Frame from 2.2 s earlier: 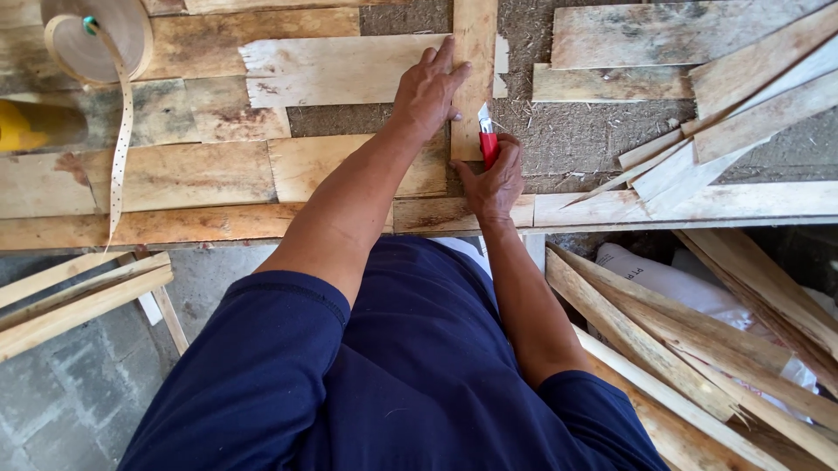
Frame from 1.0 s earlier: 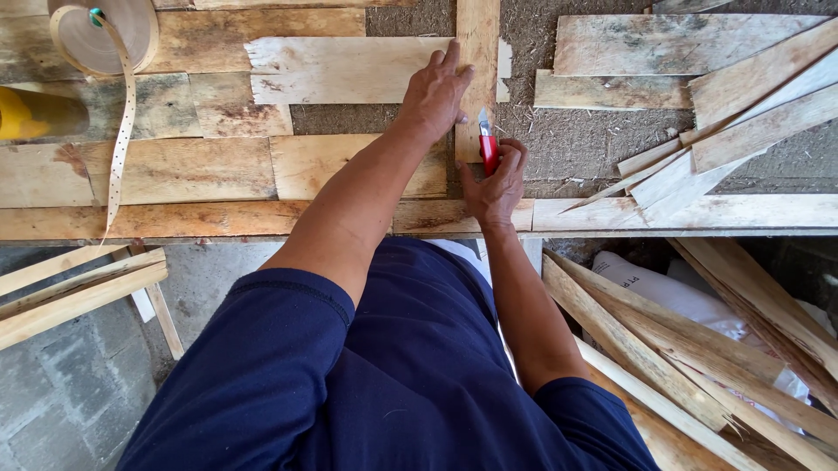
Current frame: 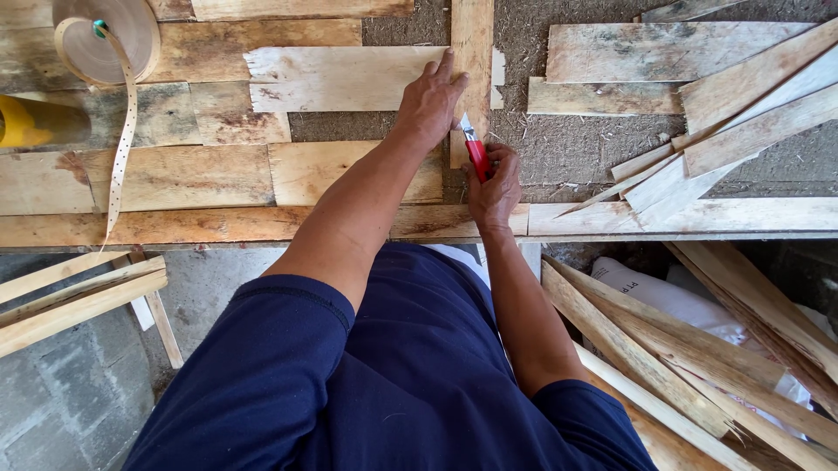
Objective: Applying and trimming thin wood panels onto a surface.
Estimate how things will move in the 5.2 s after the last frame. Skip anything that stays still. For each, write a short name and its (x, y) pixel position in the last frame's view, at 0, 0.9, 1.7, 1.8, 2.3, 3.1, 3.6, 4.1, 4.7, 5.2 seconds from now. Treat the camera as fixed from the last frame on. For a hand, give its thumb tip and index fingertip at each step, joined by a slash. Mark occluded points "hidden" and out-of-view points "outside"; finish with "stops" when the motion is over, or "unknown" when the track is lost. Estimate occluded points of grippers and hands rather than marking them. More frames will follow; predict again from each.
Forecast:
red utility knife: (475, 152) (475, 153) (477, 155) (477, 155) (479, 155) (507, 101) (497, 78) (497, 75) (496, 81) (495, 84)
left hand: (448, 125)/(464, 74) (443, 119)/(464, 73) (449, 125)/(467, 75) (452, 129)/(468, 74) (454, 130)/(469, 73) (456, 126)/(468, 71) (448, 105)/(481, 68) (460, 122)/(482, 62) (455, 122)/(485, 62) (451, 110)/(483, 64)
right hand: (463, 164)/(492, 154) (463, 169)/(491, 156) (463, 167)/(493, 157) (465, 167)/(493, 157) (469, 165)/(495, 157) (508, 114)/(516, 87) (497, 108)/(507, 64) (497, 109)/(507, 68) (502, 117)/(506, 76) (499, 118)/(507, 79)

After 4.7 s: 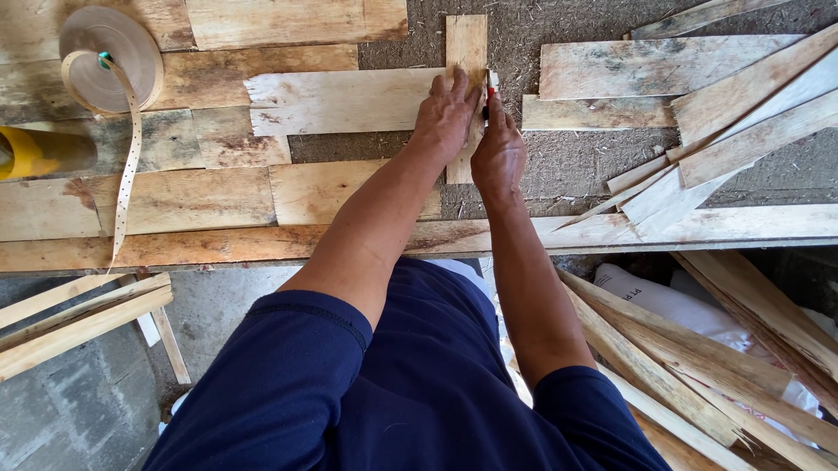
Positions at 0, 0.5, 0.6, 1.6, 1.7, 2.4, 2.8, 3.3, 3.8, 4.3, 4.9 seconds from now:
red utility knife: (490, 101) (489, 103) (490, 104) (491, 111) (491, 111) (491, 116) (490, 121) (490, 133) (489, 145) (488, 156) (499, 93)
left hand: (450, 140)/(478, 82) (447, 129)/(477, 84) (444, 127)/(477, 83) (442, 127)/(477, 84) (440, 124)/(477, 85) (444, 133)/(478, 84) (447, 139)/(477, 83) (444, 131)/(476, 85) (435, 119)/(476, 85) (446, 132)/(476, 83) (435, 126)/(481, 86)
right hand: (496, 135)/(500, 96) (493, 136)/(500, 99) (494, 137)/(501, 99) (495, 145)/(500, 108) (496, 146)/(500, 107) (493, 151)/(500, 110) (493, 155)/(499, 115) (493, 166)/(494, 131) (494, 180)/(497, 144) (492, 192)/(496, 157) (504, 118)/(507, 81)

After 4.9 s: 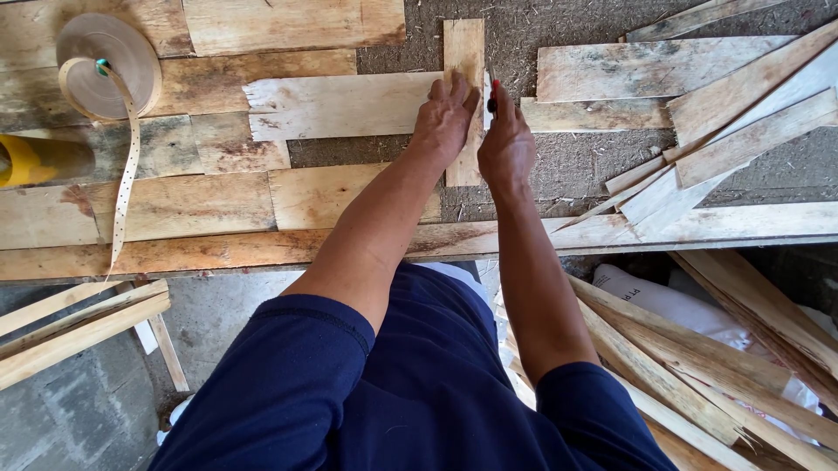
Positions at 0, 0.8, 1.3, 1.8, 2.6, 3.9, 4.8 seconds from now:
red utility knife: (494, 96) (492, 96) (497, 86) (491, 101) (489, 131) (495, 93) (490, 98)
right hand: (500, 120)/(501, 83) (497, 122)/(501, 87) (506, 120)/(505, 77) (499, 126)/(500, 96) (495, 169)/(496, 129) (499, 119)/(502, 80) (500, 122)/(498, 92)

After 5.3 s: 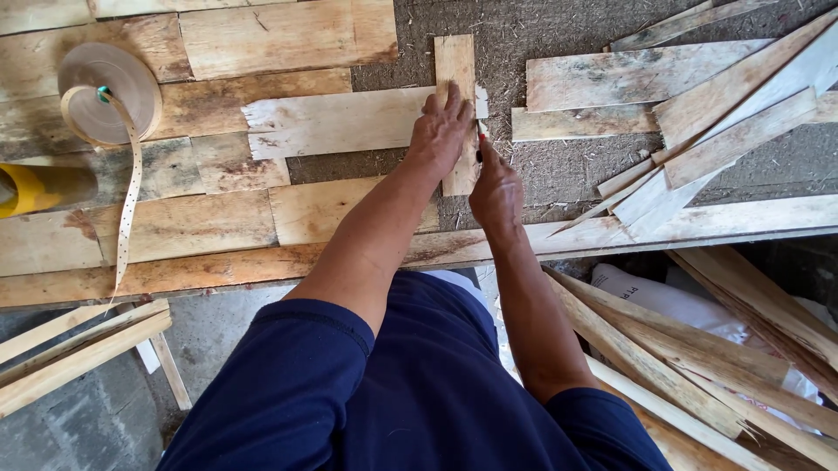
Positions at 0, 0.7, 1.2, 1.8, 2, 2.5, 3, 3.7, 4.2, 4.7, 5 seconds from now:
red utility knife: (482, 144) (482, 162) (487, 140) (479, 104) (477, 118) (483, 146) (488, 108) (482, 127) (484, 153) (494, 134) (484, 133)
right hand: (490, 173)/(487, 141) (488, 194)/(485, 161) (497, 163)/(492, 133) (487, 130)/(487, 99) (489, 150)/(482, 109) (493, 178)/(487, 145) (495, 142)/(493, 96) (492, 156)/(487, 119) (491, 187)/(490, 143) (504, 160)/(498, 126) (494, 162)/(491, 125)

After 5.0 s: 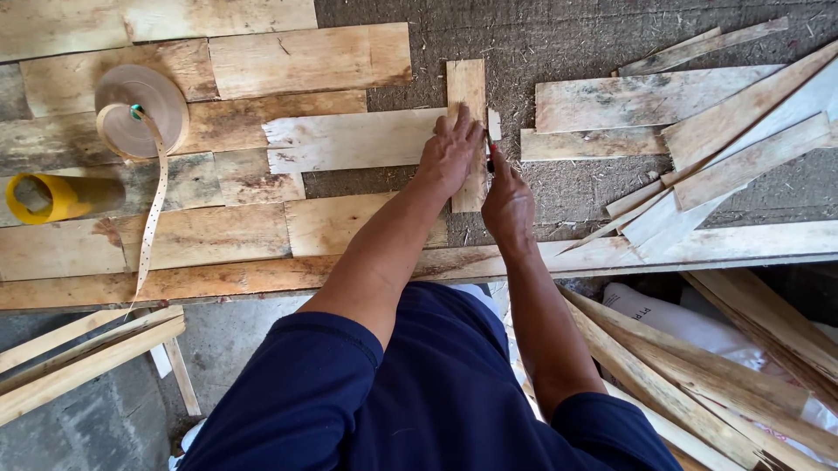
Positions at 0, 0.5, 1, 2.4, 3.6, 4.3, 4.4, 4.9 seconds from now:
red utility knife: (492, 153) (494, 192) (551, 156) (575, 165) stops
tan wooden straightedge strip: (467, 136) (467, 139) (468, 140) (568, 100) (555, 114) stops
whitish veneer panel with a ragged end: (376, 140) (376, 140) (376, 140) (358, 157) (335, 176) (246, 265) (234, 280) (230, 309)
small whitish veneer offcut: (494, 124) (494, 124) (494, 124) (494, 124) (499, 167) hidden hidden hidden
thin wood sliver: hidden hidden hidden (472, 193) (472, 193) (448, 187) stops
left hand: (446, 162)/(479, 119) (444, 166)/(477, 122) (458, 170)/(455, 118) (389, 165)/(406, 119) (369, 180)/(340, 118) (278, 258)/(201, 226) (268, 272)/(190, 246) (254, 304)/(181, 287)
right hand: (502, 181)/(499, 146) (505, 213)/(500, 186) (540, 191)/(534, 159) (529, 153)/(523, 146) (506, 168)/(493, 163) (471, 179)/(470, 184) (470, 179)/(470, 179) (475, 184)/(473, 181)

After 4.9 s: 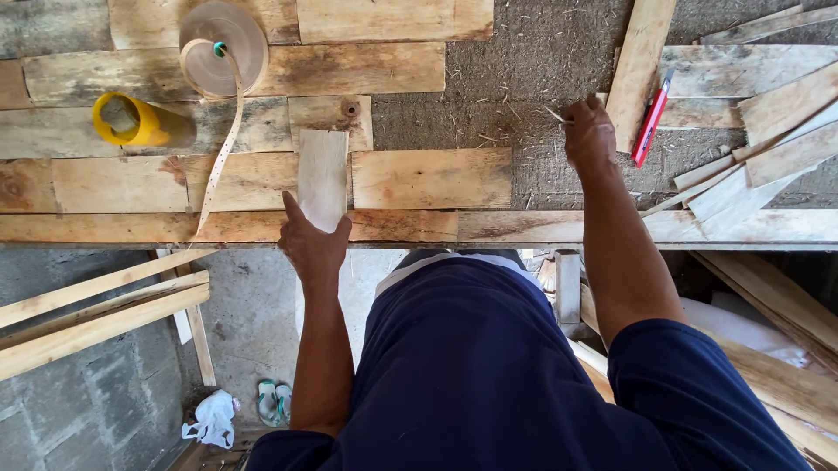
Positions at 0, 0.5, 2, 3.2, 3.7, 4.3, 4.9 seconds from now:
whitish veneer panel with a ragged end: (319, 225) (304, 240) (426, 137) (486, 110) (485, 110) (526, 89) (599, 28)
thin wood sliver: (557, 115) (545, 129) hidden hidden hidden hidden hidden
left hand: (348, 220)/(282, 193) (317, 209)/(243, 199) (334, 138)/(354, 144) (349, 162)/(343, 146) (358, 165)/(348, 146) stops
right hand: (567, 123)/(565, 121) (544, 125)/(541, 124) (490, 170)/(485, 162) (518, 127)/(519, 123) (516, 129)/(517, 125) (558, 109)/(557, 107) (633, 53)/(645, 44)

